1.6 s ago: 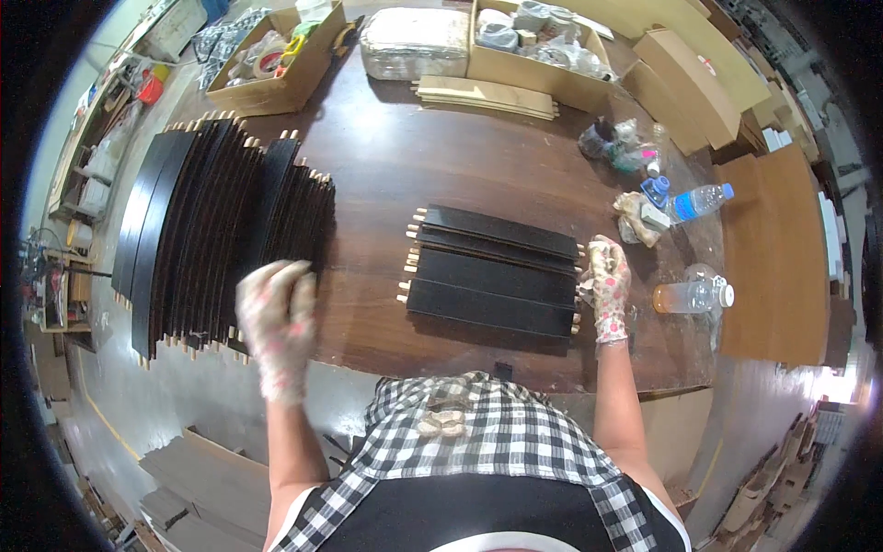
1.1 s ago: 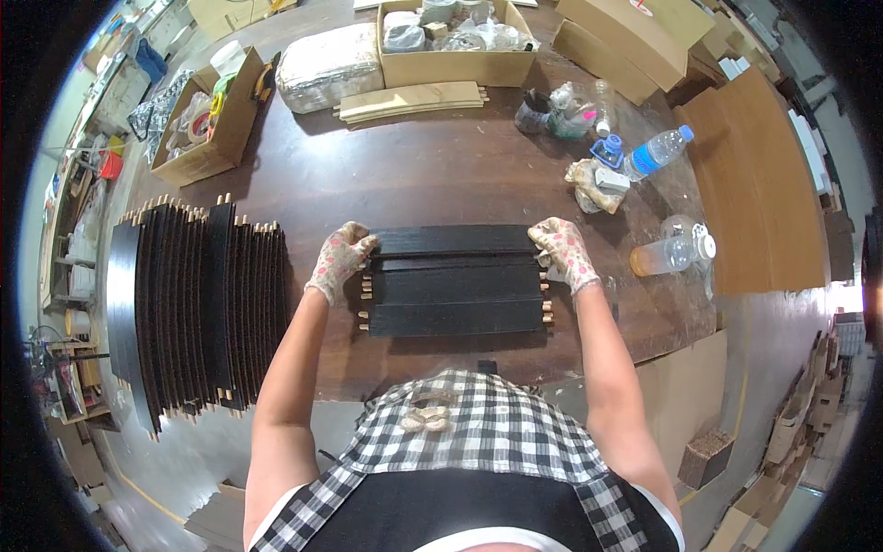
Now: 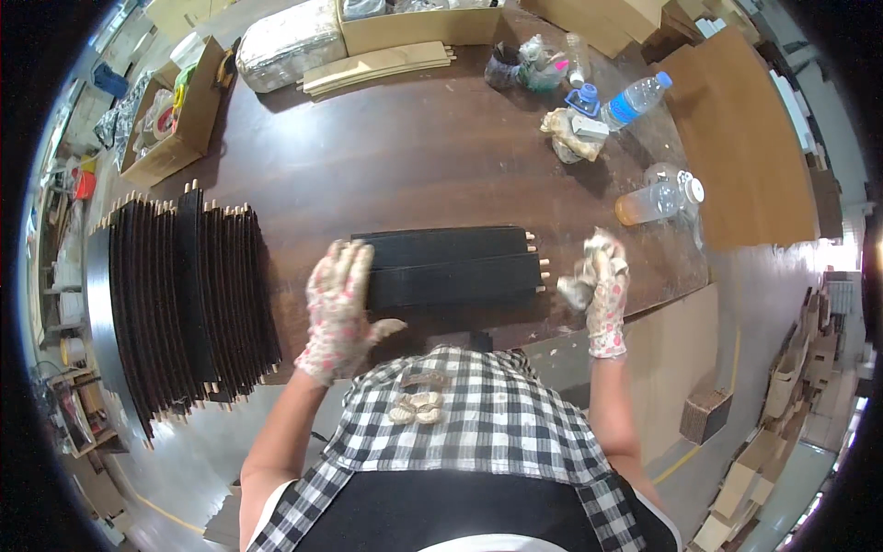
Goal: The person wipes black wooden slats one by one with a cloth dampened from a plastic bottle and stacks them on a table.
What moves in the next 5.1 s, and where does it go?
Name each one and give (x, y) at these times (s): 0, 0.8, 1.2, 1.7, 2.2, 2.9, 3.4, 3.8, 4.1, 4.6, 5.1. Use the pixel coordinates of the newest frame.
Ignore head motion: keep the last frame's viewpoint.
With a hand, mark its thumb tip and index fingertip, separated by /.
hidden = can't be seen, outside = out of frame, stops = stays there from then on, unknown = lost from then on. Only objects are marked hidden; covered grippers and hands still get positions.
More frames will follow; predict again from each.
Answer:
small white wiping cloth: (578, 283) (446, 266) (680, 218) (690, 188) (647, 285) (648, 224) (453, 260) (449, 269) (588, 252) (424, 278) (432, 269)
plastic bottle of amber liquid: (657, 200) (657, 200) (657, 200) (657, 206) (667, 235) (644, 221) stops
left hand: (395, 321)/(365, 249) (400, 309)/(399, 263) (392, 309)/(386, 265) (390, 306)/(393, 262) (384, 304)/(389, 263) (397, 313)/(384, 262) (408, 310)/(400, 266) (404, 312)/(401, 269) (403, 316)/(390, 257) (388, 315)/(350, 250) (390, 310)/(359, 249)
right hand: (596, 249)/(596, 235) (456, 278)/(446, 255) (692, 209)/(692, 200) (694, 187)/(701, 181) (664, 271)/(656, 275) (652, 220)/(650, 202) (451, 278)/(454, 258) (454, 285)/(458, 250) (589, 254)/(594, 237) (436, 298)/(425, 278) (446, 283)/(436, 262)

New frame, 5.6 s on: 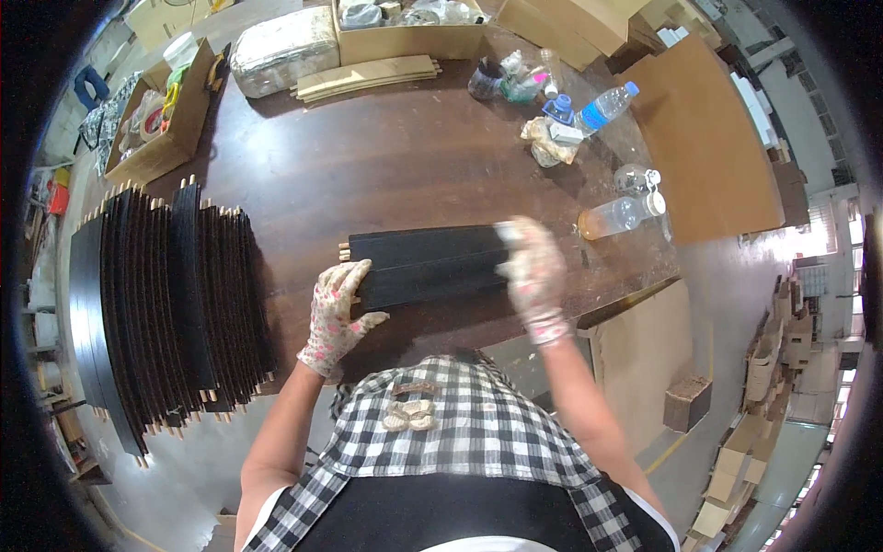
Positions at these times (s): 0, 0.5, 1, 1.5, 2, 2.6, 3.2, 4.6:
small white wiping cloth: (508, 237) (540, 256) (548, 258) (557, 241) (500, 276) (545, 268) (555, 277) (568, 255)
left hand: (385, 313)/(367, 268) (373, 313)/(345, 268) (358, 306)/(346, 280) (370, 317)/(347, 268) (385, 321)/(348, 260) (370, 310)/(355, 273) (370, 324)/(359, 289) (382, 287)/(372, 260)
right hand: (515, 255)/(511, 235) (544, 248)/(541, 238) (543, 264)/(541, 247) (553, 245)/(554, 228) (511, 285)/(504, 265) (535, 263)/(538, 252) (546, 271)/(549, 262) (574, 236)/(568, 229)

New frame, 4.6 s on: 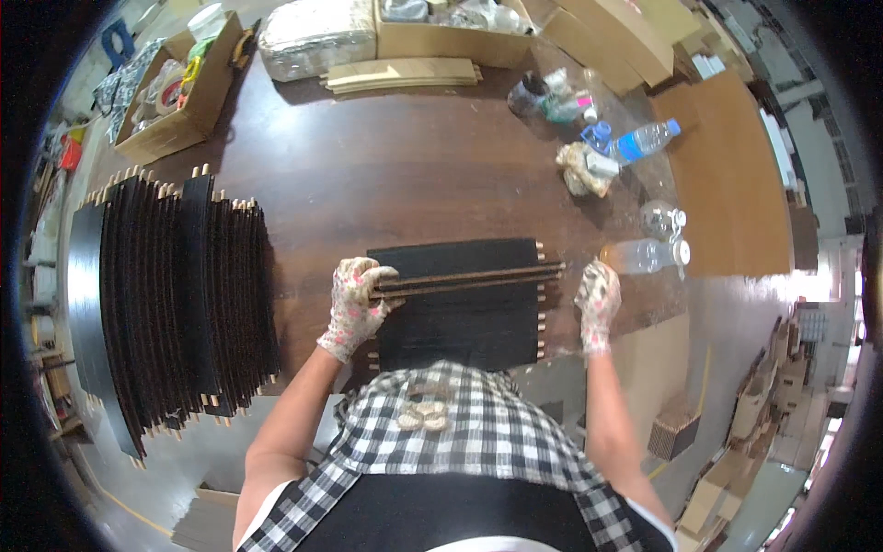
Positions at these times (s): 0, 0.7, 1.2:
small white wiping cloth: (586, 283) (571, 249) (532, 194)
bunch of black wooden slats: (465, 280) (473, 250) (443, 217)
left hand: (397, 296)/(391, 268) (396, 275)/(387, 247) (354, 203)/(361, 226)
right hand: (595, 266)/(590, 257) (556, 256)/(567, 222) (528, 187)/(526, 192)

